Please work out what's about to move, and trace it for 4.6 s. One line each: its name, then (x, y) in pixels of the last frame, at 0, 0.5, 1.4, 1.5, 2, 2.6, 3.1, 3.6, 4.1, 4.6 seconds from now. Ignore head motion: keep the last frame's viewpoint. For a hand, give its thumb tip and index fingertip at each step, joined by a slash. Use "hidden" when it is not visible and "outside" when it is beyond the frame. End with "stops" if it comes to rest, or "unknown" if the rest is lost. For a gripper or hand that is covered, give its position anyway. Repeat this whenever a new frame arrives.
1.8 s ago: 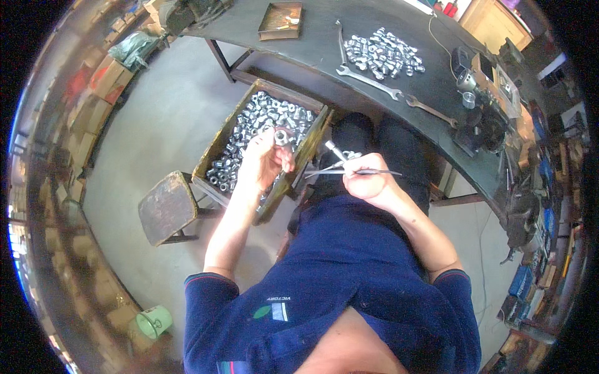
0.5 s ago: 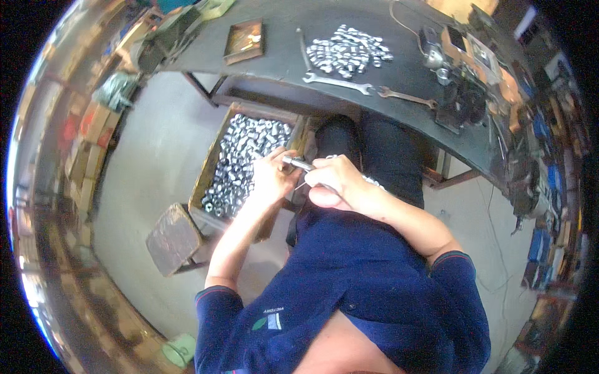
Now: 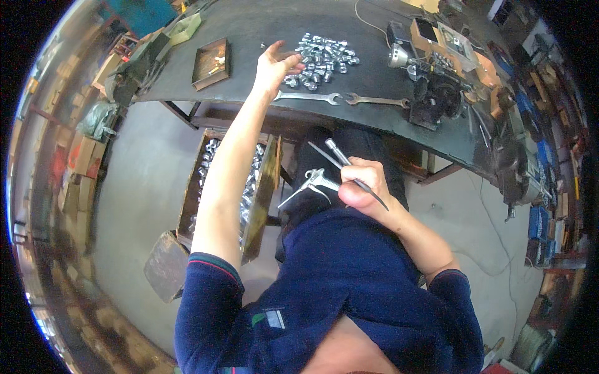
thin dark metal file: (350, 175) (324, 194) (306, 201) (303, 203) (302, 206) (309, 199) (329, 199) (310, 210) (329, 210) (335, 201)
steel thread plug gauge: (339, 154) (309, 178) (287, 189) (280, 191) (284, 198) (291, 189) (314, 181) (287, 195) (313, 195) (322, 183)
silver metal fitting: hidden hidden (245, 182) (262, 187) (268, 194) (273, 184) (260, 185) (273, 193) (265, 179) (266, 176)
left hand: (298, 58)/(289, 46) (237, 181)/(231, 171) (254, 182)/(244, 176) (268, 194)/(259, 179) (270, 202)/(272, 187) (282, 193)/(281, 181) (264, 188)/(260, 176) (278, 197)/(276, 184) (270, 185)/(264, 174) (270, 183)/(269, 169)
right hand: (341, 187)/(345, 185) (321, 206)/(330, 201) (304, 215)/(313, 208) (298, 216)/(305, 209) (299, 220)/(301, 214) (305, 214)/(309, 209) (328, 217)/(342, 210) (304, 221)/(314, 217) (327, 225)/(339, 221) (332, 214)/(341, 211)

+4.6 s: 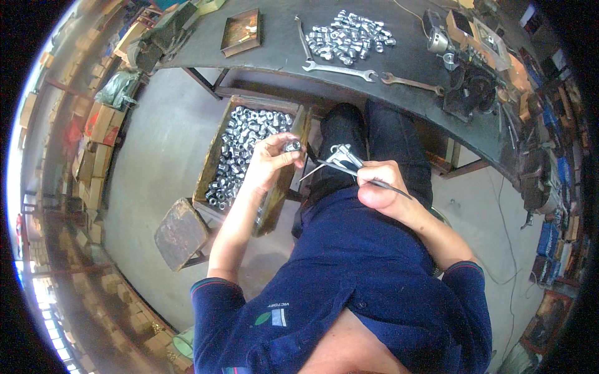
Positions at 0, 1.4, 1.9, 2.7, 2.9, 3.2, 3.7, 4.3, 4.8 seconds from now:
thin dark metal file: (365, 179) (366, 166) (350, 178) (349, 182) (348, 182) (341, 185) (338, 187) (329, 192) (343, 188)
steel thread plug gauge: (353, 159) (351, 153) (337, 160) (337, 170) (337, 170) (326, 172) (319, 173) (315, 182) (324, 176)
silver metal fitting: hidden hidden hidden hidden hidden (226, 166) (291, 173) (298, 178) (299, 168)
left hand: (297, 155)/(297, 140) (342, 134)/(348, 140) (287, 150)/(297, 150) (219, 188)/(219, 180) (218, 188)/(216, 173) (235, 176)/(232, 165) (279, 162)/(294, 169) (300, 170)/(302, 169) (307, 176)/(307, 165)
right hand: (360, 192)/(370, 190) (357, 176)/(365, 175) (351, 190)/(358, 186) (348, 197)/(357, 190) (347, 198)/(356, 190) (340, 202)/(349, 193) (335, 203)/(343, 194) (329, 207)/(336, 200) (343, 203)/(351, 195)

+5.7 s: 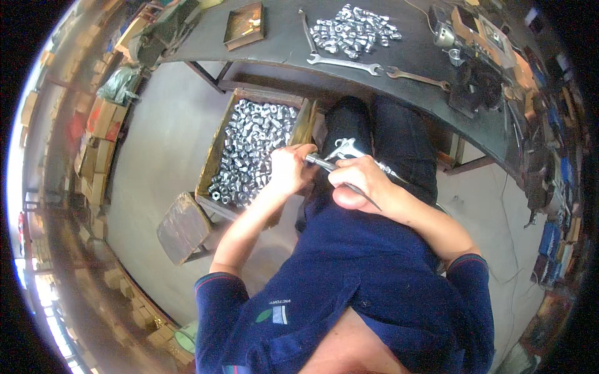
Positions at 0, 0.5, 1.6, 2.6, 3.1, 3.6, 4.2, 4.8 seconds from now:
thin dark metal file: (344, 183) (378, 163) (382, 176) (362, 174) (338, 187) (339, 192) (346, 188) (365, 185)
steel thread plug gauge: (323, 163) (365, 143) (365, 154) (345, 163) (317, 172) (316, 177) (322, 175) (344, 164)
silver metal fitting: (308, 158) (317, 30) hidden hidden hidden hidden hidden hidden
silver metal fitting: hidden hidden hidden hidden (282, 177) (296, 175) (301, 169) (294, 162)
left hand: (315, 163)/(315, 148) (330, 41)/(315, 28) (384, 286)/(402, 249) (227, 191)/(221, 186) (270, 166)/(283, 173) (291, 161)/(301, 172) (309, 175)/(310, 165) (299, 167)/(297, 151)
right hand: (339, 193)/(351, 188) (371, 172)/(378, 174) (369, 187)/(377, 183) (361, 189)/(370, 183) (335, 204)/(343, 194) (335, 207)/(344, 198) (345, 203)/(353, 196) (360, 203)/(374, 196)

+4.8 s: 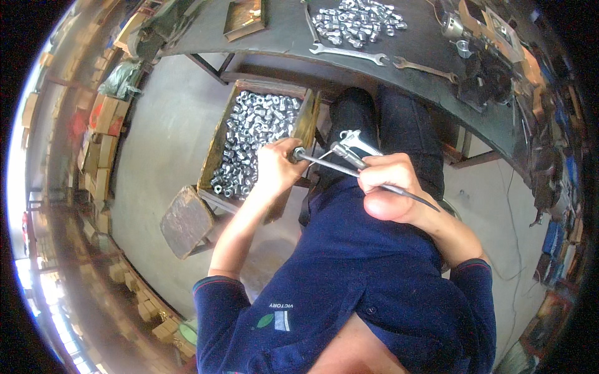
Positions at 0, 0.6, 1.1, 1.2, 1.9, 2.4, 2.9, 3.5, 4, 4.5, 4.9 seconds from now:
thin dark metal file: (371, 180) (378, 167) (372, 170) (370, 169) (358, 173) (351, 179) (347, 188) (342, 191) (345, 185) (346, 182) (369, 173)
steel thread plug gauge: (349, 157) (364, 153) (357, 150) (358, 152) (339, 159) (330, 160) (324, 170) (320, 175) (324, 171) (326, 169) (357, 151)
silver metal fitting: (298, 154) (334, 100) hidden hidden hidden hidden hidden hidden hidden hidden hidden
silver metal fitting: hidden hidden hidden hidden hidden (254, 164) (291, 166) (301, 170) (306, 164) (306, 159) (282, 152)
left hand: (303, 159)/(300, 142) (335, 105)/(333, 90) (305, 45)/(299, 33) (281, 71)/(278, 60) (235, 167)/(229, 163) (244, 156)/(254, 154) (279, 153)/(299, 165) (304, 164)/(307, 161) (307, 169)/(311, 158) (312, 159)/(315, 154) (288, 154)/(287, 142)
right hand: (365, 199)/(380, 191) (369, 186)/(385, 184) (365, 186)/(379, 180) (366, 186)/(379, 181) (356, 189)/(365, 184) (346, 195)/(357, 189) (341, 203)/(352, 194) (339, 205)/(349, 198) (344, 191)/(355, 197) (343, 194)/(355, 193) (369, 194)/(381, 189)

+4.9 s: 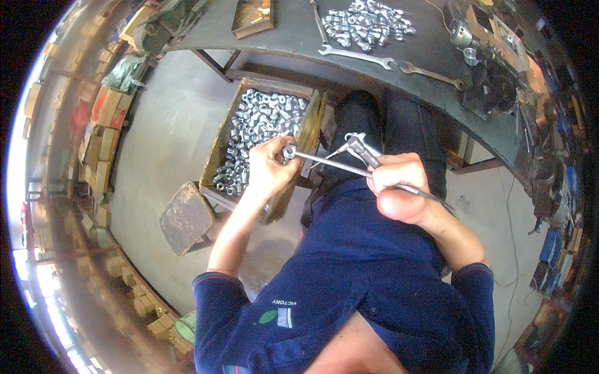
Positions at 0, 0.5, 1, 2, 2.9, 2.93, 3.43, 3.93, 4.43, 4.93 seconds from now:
thin dark metal file: (376, 177) (364, 183) (370, 194) (394, 158) (379, 161) (379, 161) (361, 168) (359, 171) (356, 173) (356, 178)
steel thread plug gauge: (365, 154) (340, 162) (348, 178) (388, 131) (365, 144) (363, 146) (351, 149) (347, 154) (342, 157) (336, 161)
silver metal fitting: (288, 152) (300, 154) (295, 141) (335, 31) hidden hidden hidden hidden hidden hidden
left hand: (294, 154)/(293, 142) (305, 158)/(303, 143) (303, 149)/(300, 135) (344, 41)/(337, 29) (363, 128)/(364, 138) (363, 132)/(364, 139) (246, 156)/(246, 141) (235, 179)/(234, 173) (234, 178)/(227, 175) (302, 156)/(313, 164)
right hand: (376, 198)/(387, 194) (354, 200)/(367, 197) (360, 212)/(378, 208) (389, 168)/(403, 175) (369, 170)/(375, 171) (367, 171)/(372, 173) (357, 182)/(376, 180) (358, 187)/(366, 184) (352, 187)/(361, 184) (351, 194)/(359, 189)

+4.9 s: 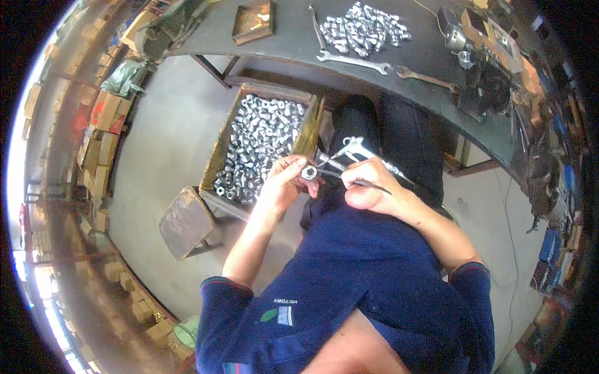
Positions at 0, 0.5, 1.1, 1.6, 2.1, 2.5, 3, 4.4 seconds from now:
thin dark metal file: (354, 180) (345, 192) (361, 180) (368, 186) (365, 185) (381, 175) (371, 182) (356, 191)
steel thread plug gauge: (334, 164) (325, 178) (339, 164) (351, 163) (342, 169) (368, 157) (356, 162) (333, 172)
silver metal fitting: (309, 173) (305, 178) (304, 156) (299, 158) (320, 146) (336, 28) hidden hidden
left hand: (301, 160)/(312, 167) (312, 163)/(310, 163) (318, 165)/(316, 155) (303, 162)/(301, 147) (321, 150)/(322, 136) (347, 38)/(338, 24) (254, 119)/(250, 107) (242, 172)/(240, 163)
right hand: (349, 196)/(357, 190) (343, 204)/(350, 199) (355, 197)/(364, 189) (365, 204)/(379, 198) (355, 201)/(370, 196) (371, 193)/(385, 189) (363, 200)/(377, 194) (349, 207)/(361, 198)

